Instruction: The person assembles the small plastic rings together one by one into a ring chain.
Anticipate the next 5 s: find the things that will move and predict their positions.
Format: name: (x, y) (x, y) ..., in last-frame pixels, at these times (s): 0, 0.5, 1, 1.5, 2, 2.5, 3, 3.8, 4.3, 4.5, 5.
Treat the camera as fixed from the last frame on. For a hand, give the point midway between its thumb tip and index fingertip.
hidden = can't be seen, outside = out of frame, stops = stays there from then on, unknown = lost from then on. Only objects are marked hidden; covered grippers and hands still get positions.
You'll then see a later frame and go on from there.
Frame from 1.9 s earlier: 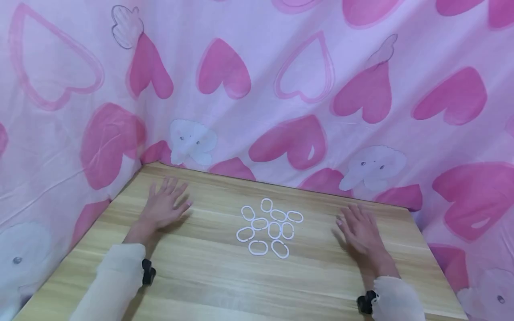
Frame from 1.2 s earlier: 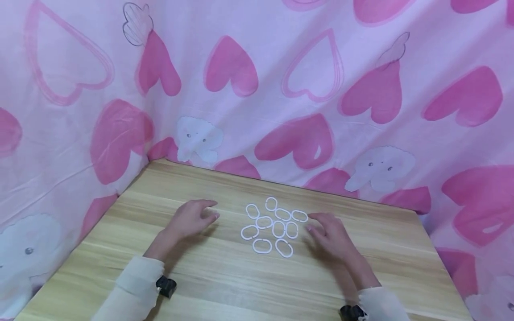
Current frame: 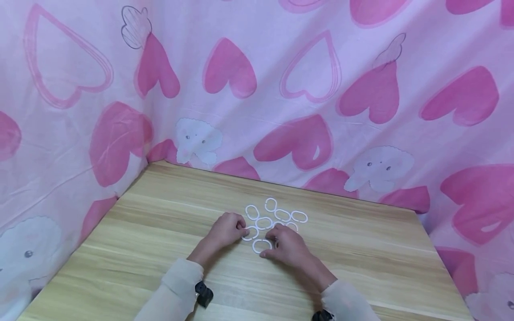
white plastic ring: (250, 234) (248, 236) (244, 227) (247, 229) (246, 230) (245, 234) (239, 241) (239, 246) (228, 244) (226, 243) (224, 241)
white plastic ring: (262, 246) (262, 245) (265, 243) (262, 240) (258, 235) (255, 234) (253, 236) (251, 240) (240, 238) stops
left hand: (247, 232) (244, 233) (240, 226) (242, 231) (241, 231) (241, 235) (234, 242) (247, 243) (235, 240) stops
right hand: (264, 251) (264, 249) (269, 246) (265, 236) (259, 234) (258, 232) (258, 238) (256, 241) (264, 228) (265, 221) (257, 212)

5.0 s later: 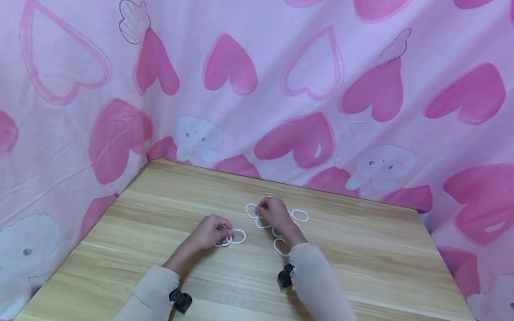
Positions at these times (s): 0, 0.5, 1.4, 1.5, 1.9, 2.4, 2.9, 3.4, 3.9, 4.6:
white plastic ring: (224, 240) (223, 239) (225, 240) (224, 240) (224, 240) (223, 240) (218, 236) (216, 233) hidden hidden
white plastic ring: (252, 210) (254, 212) (247, 221) (246, 224) (243, 226) (242, 230) (245, 234) (243, 238) stops
left hand: (233, 236) (231, 237) (231, 236) (231, 236) (231, 237) (230, 236) (226, 234) (221, 232) (243, 240) (236, 244)
right hand: (257, 210) (257, 212) (249, 215) (247, 218) (245, 220) (241, 225) (245, 231) (245, 235) stops

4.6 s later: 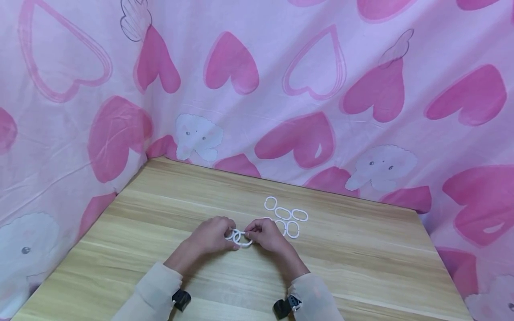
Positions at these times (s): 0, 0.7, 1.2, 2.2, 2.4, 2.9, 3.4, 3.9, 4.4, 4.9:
right hand: (245, 236) (246, 236) (247, 234) (275, 215) (277, 210) (273, 204) (271, 203) (269, 204) (268, 202) (270, 198)

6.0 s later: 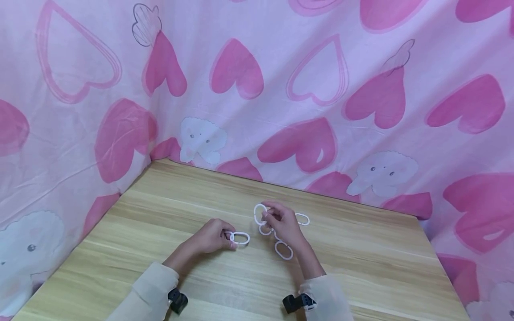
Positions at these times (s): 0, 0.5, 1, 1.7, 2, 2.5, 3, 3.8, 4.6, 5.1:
white plastic ring: (261, 215) (257, 224) (254, 232) (249, 242) stops
left hand: (236, 245) (237, 245) (236, 245) (237, 245) (237, 245) (237, 245) (237, 245) (235, 244) (234, 241) (243, 236)
right hand: (263, 211) (261, 222) (256, 234) (249, 245) (247, 247) (247, 248) (247, 248) (251, 243) stops

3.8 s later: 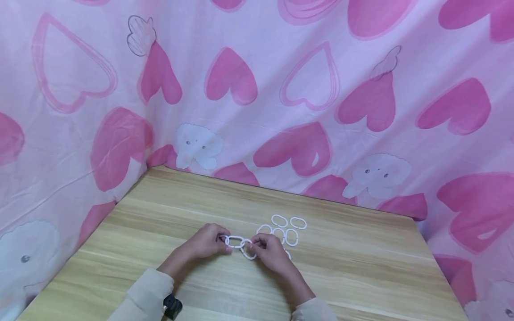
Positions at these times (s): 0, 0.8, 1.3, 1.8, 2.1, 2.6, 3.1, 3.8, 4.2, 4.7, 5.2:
white plastic ring: (235, 242) (230, 246) (232, 249) stops
left hand: (232, 249) (231, 246) (240, 241) (240, 247) stops
right hand: (248, 248) (248, 249) (248, 250) (248, 250) (248, 250) (261, 234) (265, 234) (262, 233) (262, 233) (261, 228) (264, 229)

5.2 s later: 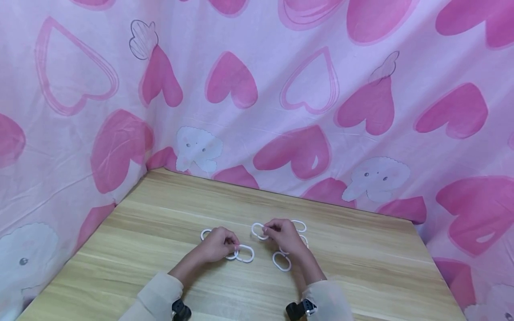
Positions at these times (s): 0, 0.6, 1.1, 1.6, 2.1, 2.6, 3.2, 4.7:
white plastic ring: (259, 231) (254, 238) (254, 243) (252, 250) (250, 253) (248, 252) (249, 251) (259, 247)
left hand: (239, 251) (238, 250) (238, 249) (237, 247) (236, 247) (236, 246) (236, 246) (250, 246)
right hand: (264, 232) (259, 242) (259, 246) (256, 255) (253, 259) (252, 258) (252, 257) (263, 244)

